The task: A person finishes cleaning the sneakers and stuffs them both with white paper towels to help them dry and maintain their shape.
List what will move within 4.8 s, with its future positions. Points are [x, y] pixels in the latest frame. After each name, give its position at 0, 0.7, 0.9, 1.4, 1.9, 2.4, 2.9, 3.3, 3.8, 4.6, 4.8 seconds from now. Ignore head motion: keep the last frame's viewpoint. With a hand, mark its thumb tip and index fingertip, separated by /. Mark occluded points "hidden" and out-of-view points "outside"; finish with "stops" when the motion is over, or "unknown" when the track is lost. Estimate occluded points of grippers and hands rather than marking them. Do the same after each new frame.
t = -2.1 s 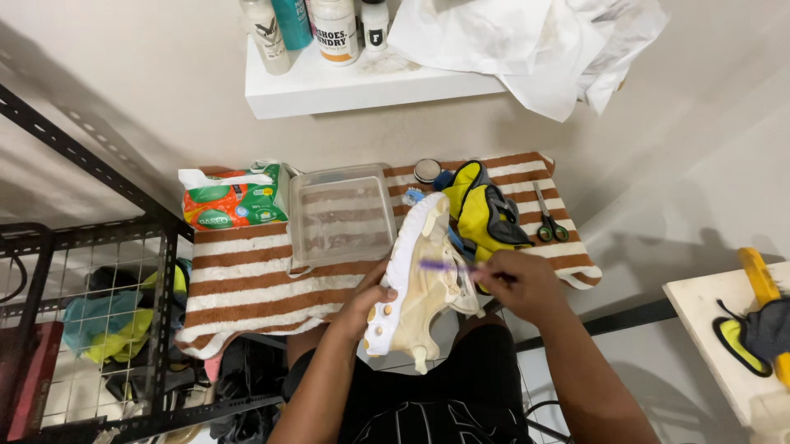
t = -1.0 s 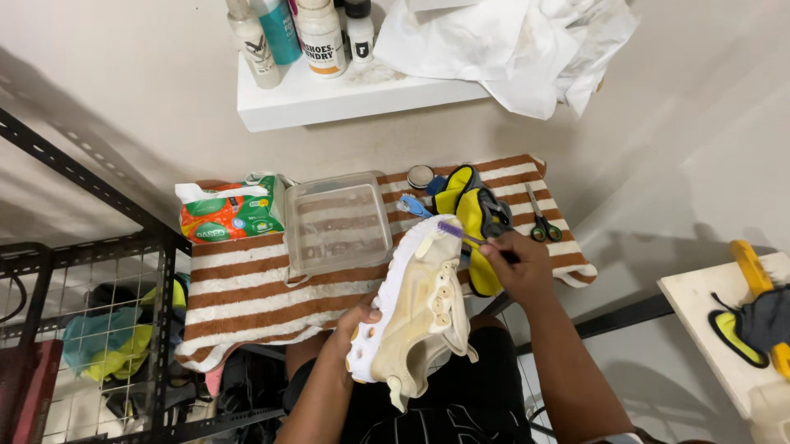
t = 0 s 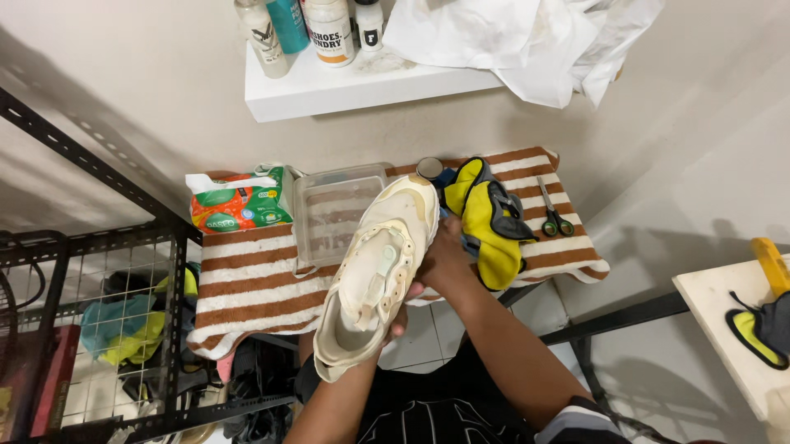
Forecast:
cream sneaker: [377, 271] [361, 252] [372, 253] [392, 249] [402, 258] [404, 252] [403, 251] [413, 246] [408, 249] [360, 231] [369, 237]
purple toothbrush: [495, 213] [465, 210] [450, 282] [451, 260] [465, 245] [454, 274] [466, 268] [468, 284] [467, 266] [439, 241] [444, 232]
left hand: [360, 304]/[413, 284] [326, 270]/[363, 256] [343, 280]/[371, 255] [370, 271]/[393, 262] [381, 271]/[400, 267] [386, 280]/[391, 249] [382, 291]/[385, 255] [392, 278]/[403, 243] [387, 273]/[397, 246] [382, 275]/[347, 242] [335, 262]/[347, 233]
right hand: [395, 295]/[411, 230] [475, 216]/[483, 218] [459, 283]/[476, 272] [451, 266]/[480, 268] [468, 254]/[486, 252] [451, 280]/[468, 278] [475, 274]/[490, 272] [453, 299]/[474, 294] [475, 273]/[493, 272] [434, 250]/[422, 268] [436, 242]/[431, 253]

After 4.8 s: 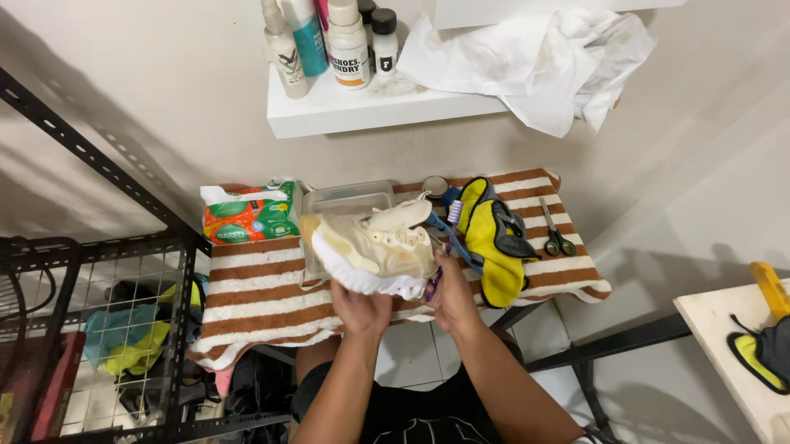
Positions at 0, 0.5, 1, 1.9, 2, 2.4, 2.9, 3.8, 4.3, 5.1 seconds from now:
cream sneaker: [373, 250] [334, 293] [322, 311] [359, 315] [365, 322] [379, 325] [354, 316] [365, 319] [391, 329] [396, 330]
purple toothbrush: [446, 247] [396, 219] [405, 229] [429, 254] [434, 259] [438, 274] [446, 257] [415, 255] [442, 267] [450, 256]
left hand: [339, 274]/[351, 246] [356, 275]/[383, 261] [342, 272]/[367, 253] [344, 283]/[366, 244] [349, 283]/[370, 245] [355, 278]/[374, 243] [332, 285]/[351, 246] [331, 285]/[338, 240] [352, 291]/[359, 246] [359, 294]/[364, 247]
right hand: [438, 256]/[432, 267] [427, 241]/[407, 245] [391, 235]/[390, 241] [437, 254]/[457, 254] [444, 258]/[464, 257] [443, 273]/[463, 270] [456, 253]/[472, 253] [434, 255]/[443, 253] [453, 279]/[463, 278] [447, 307]/[465, 307]

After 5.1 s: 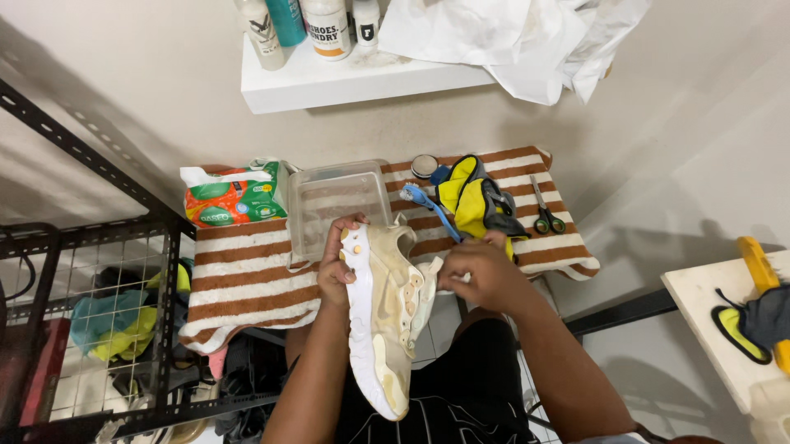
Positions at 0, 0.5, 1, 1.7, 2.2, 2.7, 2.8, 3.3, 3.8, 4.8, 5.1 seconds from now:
cream sneaker: [386, 314] [366, 299] [359, 306] [382, 290] [415, 291] [384, 243] [382, 249] [386, 230] [377, 251] [410, 313] [390, 324]
purple toothbrush: [437, 240] [440, 235] [402, 209] stops
yellow and grey microfiber cloth: [486, 211] [486, 211] [484, 218] [471, 214] [409, 210] [412, 271] [420, 271] [426, 271] [445, 291] [452, 247] [451, 263]
left hand: [348, 280]/[352, 232] [329, 280]/[323, 229] [320, 281]/[313, 226] [344, 268]/[338, 219] [398, 269]/[383, 223] [378, 263]/[365, 229] [374, 263]/[353, 227] [376, 259]/[351, 226] [355, 268]/[316, 235] [395, 266]/[419, 259] [374, 279]/[407, 283]
right hand: [437, 291]/[454, 290] [463, 256]/[460, 244] [478, 228]/[494, 217] [497, 191]/[491, 185] [406, 233]/[391, 207] [409, 330]/[404, 325] [434, 318]/[424, 316] [412, 314]/[397, 305] [435, 295]/[428, 272] [447, 258]/[446, 245] [435, 265]/[450, 265]

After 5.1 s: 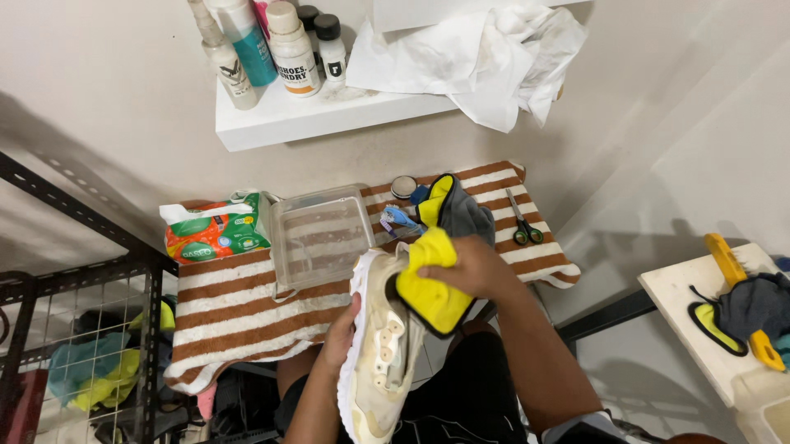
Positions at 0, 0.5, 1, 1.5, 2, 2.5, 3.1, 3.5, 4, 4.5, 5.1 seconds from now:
cream sneaker: [380, 345] [380, 333] [427, 270] [420, 241] [426, 247] [425, 248] [430, 253] [427, 248] [437, 290] stops
yellow and grey microfiber cloth: [433, 281] [468, 208] stops
white paper towel: [201, 212] [201, 212] [201, 212] [201, 212] [201, 212] [174, 213] [219, 220] [250, 191] [435, 238] [442, 236] [434, 234]
left hand: [362, 301]/[396, 303] [365, 286]/[399, 279] [401, 246]/[412, 239] [429, 288]/[411, 250] [429, 314]/[437, 284] [239, 228]/[234, 198] [209, 230]/[200, 223] [254, 205]/[262, 197] [416, 214]/[433, 215] [402, 214]/[402, 218] [429, 241]/[435, 242]
right hand: [420, 283]/[435, 282] [452, 238]/[440, 236] [441, 255]/[441, 245] [434, 260]/[434, 255] [433, 326]/[450, 317] [427, 311]/[452, 299] [443, 305]/[453, 296] [424, 305]/[438, 303] [496, 250]/[456, 240] [474, 237]/[485, 230] [454, 235]/[459, 237]

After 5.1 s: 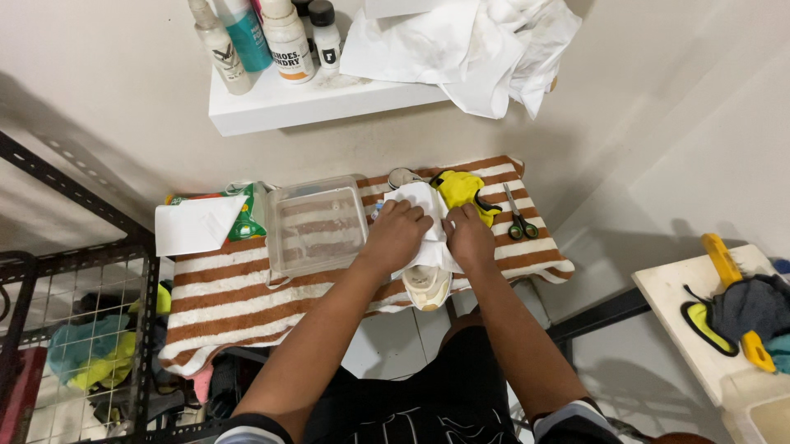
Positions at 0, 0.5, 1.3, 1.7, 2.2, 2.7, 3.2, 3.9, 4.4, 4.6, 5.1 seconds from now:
cream sneaker: [426, 274] [426, 274] [415, 257] [415, 257] [407, 253] [409, 254] [423, 265] [423, 265] [423, 265] [423, 265] [417, 237]
white paper towel: [426, 224] [422, 226] [418, 223] [415, 217] [407, 216] [409, 227] [419, 226] stops
white paper towel: [195, 224] [195, 224] [195, 224] [195, 224] [169, 229] [207, 203] [346, 254] [398, 242] [401, 195] [409, 189] [418, 197]
left hand: [422, 231]/[428, 233] [451, 244]/[431, 236] [419, 201]/[434, 221] [414, 207]/[420, 223] [230, 238]/[231, 197] [215, 211]/[207, 207] [362, 207]/[363, 211] [355, 197]/[351, 203] [361, 171]/[332, 161] [397, 174]/[392, 172] [412, 212]/[404, 198]
right hand: [447, 226]/[452, 228] [453, 227]/[443, 228] [424, 243]/[437, 209] [421, 258]/[436, 208] [422, 251]/[440, 214] [431, 244]/[453, 211] [409, 301]/[402, 224] [425, 255]/[423, 238] [436, 187]/[441, 193] [435, 190]/[436, 200] [414, 207]/[419, 164]

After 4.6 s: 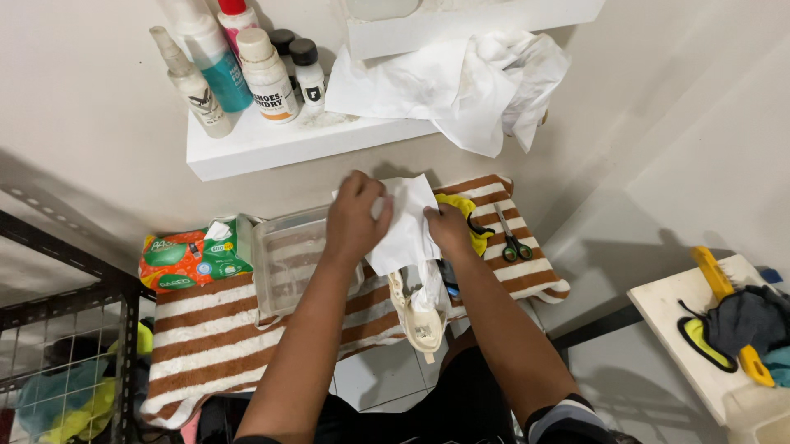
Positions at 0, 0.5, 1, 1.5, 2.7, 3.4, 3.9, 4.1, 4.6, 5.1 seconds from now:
cream sneaker: [417, 302] [417, 285] [418, 286] [419, 295] [425, 338] stops
white paper towel: [401, 224] [410, 230] [409, 235] [406, 241] [399, 241] stops
white paper towel: [219, 231] [219, 231] [219, 231] [219, 231] [214, 230] [326, 261] [367, 295] [382, 279] [391, 270] [413, 261]
left hand: [387, 204]/[382, 203] [403, 238]/[394, 222] [408, 237]/[396, 228] [407, 231]/[418, 241] [222, 249]/[199, 211] [318, 233]/[320, 217] [339, 223]/[346, 215] [329, 228]/[334, 215] [398, 281]/[392, 270] [410, 279]/[382, 258]
right hand: [426, 215]/[427, 224] [406, 236]/[409, 190] [408, 226]/[415, 213] [406, 237]/[418, 224] [467, 211]/[465, 213] [427, 269]/[419, 206] [417, 241]/[383, 254] [401, 272]/[414, 243] [435, 262]/[448, 249] [437, 256]/[447, 243]

